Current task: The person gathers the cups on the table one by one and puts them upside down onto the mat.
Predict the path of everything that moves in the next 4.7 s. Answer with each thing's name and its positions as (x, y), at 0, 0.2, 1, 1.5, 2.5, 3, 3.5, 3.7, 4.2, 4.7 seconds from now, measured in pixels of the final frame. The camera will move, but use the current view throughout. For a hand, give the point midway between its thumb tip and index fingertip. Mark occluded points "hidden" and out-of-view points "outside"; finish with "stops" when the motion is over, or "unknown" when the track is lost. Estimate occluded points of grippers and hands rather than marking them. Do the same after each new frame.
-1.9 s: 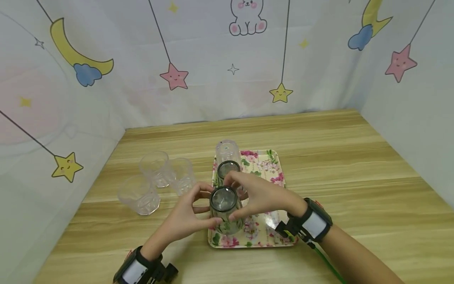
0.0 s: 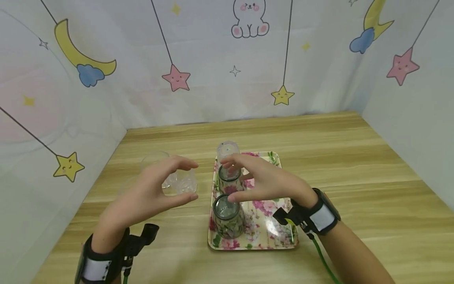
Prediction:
clear faceted cup: (184, 180) (184, 180) (184, 180) (184, 180) (182, 177) (181, 177) (181, 175) (181, 174) (179, 165) (179, 154)
left hand: (195, 181) (198, 178) (185, 164) (176, 167) (174, 169) (172, 170) (173, 170) (174, 168) (171, 157) (168, 145)
right hand: (220, 179) (212, 173) (206, 170) (196, 163) (176, 169) (174, 171) (175, 170) (175, 169) (177, 159) (177, 147)

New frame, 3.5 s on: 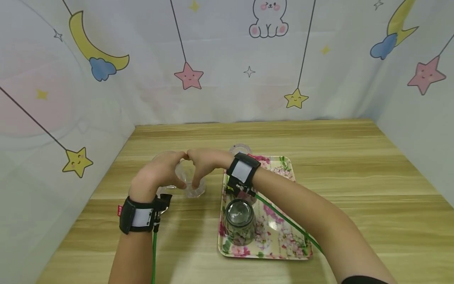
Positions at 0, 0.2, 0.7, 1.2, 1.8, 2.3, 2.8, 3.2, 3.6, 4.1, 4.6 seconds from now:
clear faceted cup: (192, 177) (192, 175) (191, 166) (192, 155) (192, 142) (194, 136) (197, 137) (199, 136) (206, 139) (222, 147) (229, 150)
left hand: (185, 171) (185, 169) (185, 158) (183, 146) (177, 132) (179, 129) (187, 132) (189, 132) (196, 134) (210, 141) (218, 145)
right hand: (186, 171) (186, 170) (189, 160) (191, 148) (192, 134) (194, 127) (197, 128) (202, 126) (212, 132) (226, 139) (233, 144)

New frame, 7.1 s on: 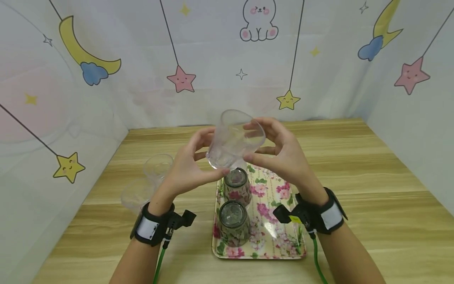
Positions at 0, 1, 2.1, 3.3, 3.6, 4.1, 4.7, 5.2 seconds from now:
clear faceted cup: (233, 140) (223, 137) (224, 144) (225, 151) (226, 151) (231, 159) stops
left hand: (219, 150) (199, 139) (197, 137) (201, 142) (204, 143) (213, 148) stops
right hand: (244, 139) (237, 145) (230, 162) (229, 165) (235, 155) (232, 156) (229, 159) (228, 159)

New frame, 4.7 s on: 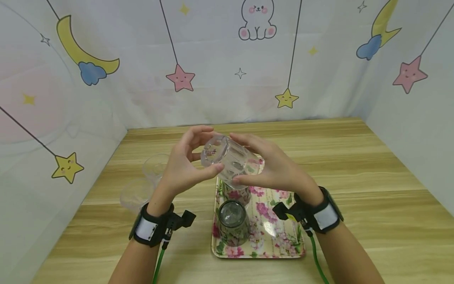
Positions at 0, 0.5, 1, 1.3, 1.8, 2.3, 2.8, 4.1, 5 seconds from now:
clear faceted cup: (231, 160) (230, 159) (230, 150) (231, 146) (229, 146) (231, 148) (234, 153) (247, 149) (264, 142)
left hand: (214, 148) (213, 146) (215, 141) (217, 145) (216, 144) (218, 146) (223, 151) (233, 143) (253, 136)
right hand: (228, 158) (227, 158) (231, 150) (233, 147) (231, 146) (236, 139) (232, 146) (245, 142) (261, 136)

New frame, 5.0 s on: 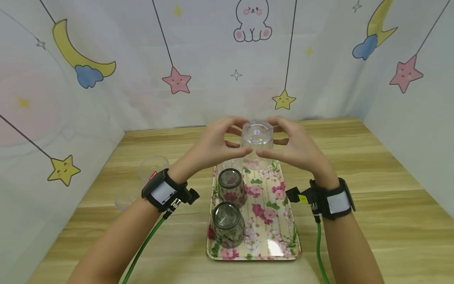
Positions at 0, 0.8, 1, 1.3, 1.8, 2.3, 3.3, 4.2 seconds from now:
clear faceted cup: (258, 144) (262, 150) (262, 150) (262, 152) (262, 154) (262, 156) (261, 159) (262, 161)
left hand: (246, 137) (252, 144) (252, 144) (252, 147) (252, 147) (252, 150) (251, 154) (251, 157)
right hand: (255, 137) (258, 143) (258, 144) (259, 146) (259, 147) (259, 150) (258, 153) (259, 155)

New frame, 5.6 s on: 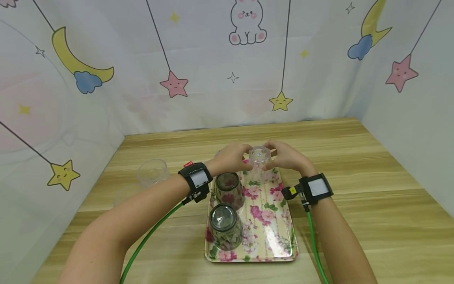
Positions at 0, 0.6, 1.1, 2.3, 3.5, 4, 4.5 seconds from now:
left hand: (248, 158) (249, 158) (249, 159) (238, 148) (169, 163) (154, 168) (134, 173)
right hand: (258, 157) (259, 158) (259, 158) (256, 145) (212, 146) (175, 151) (145, 166)

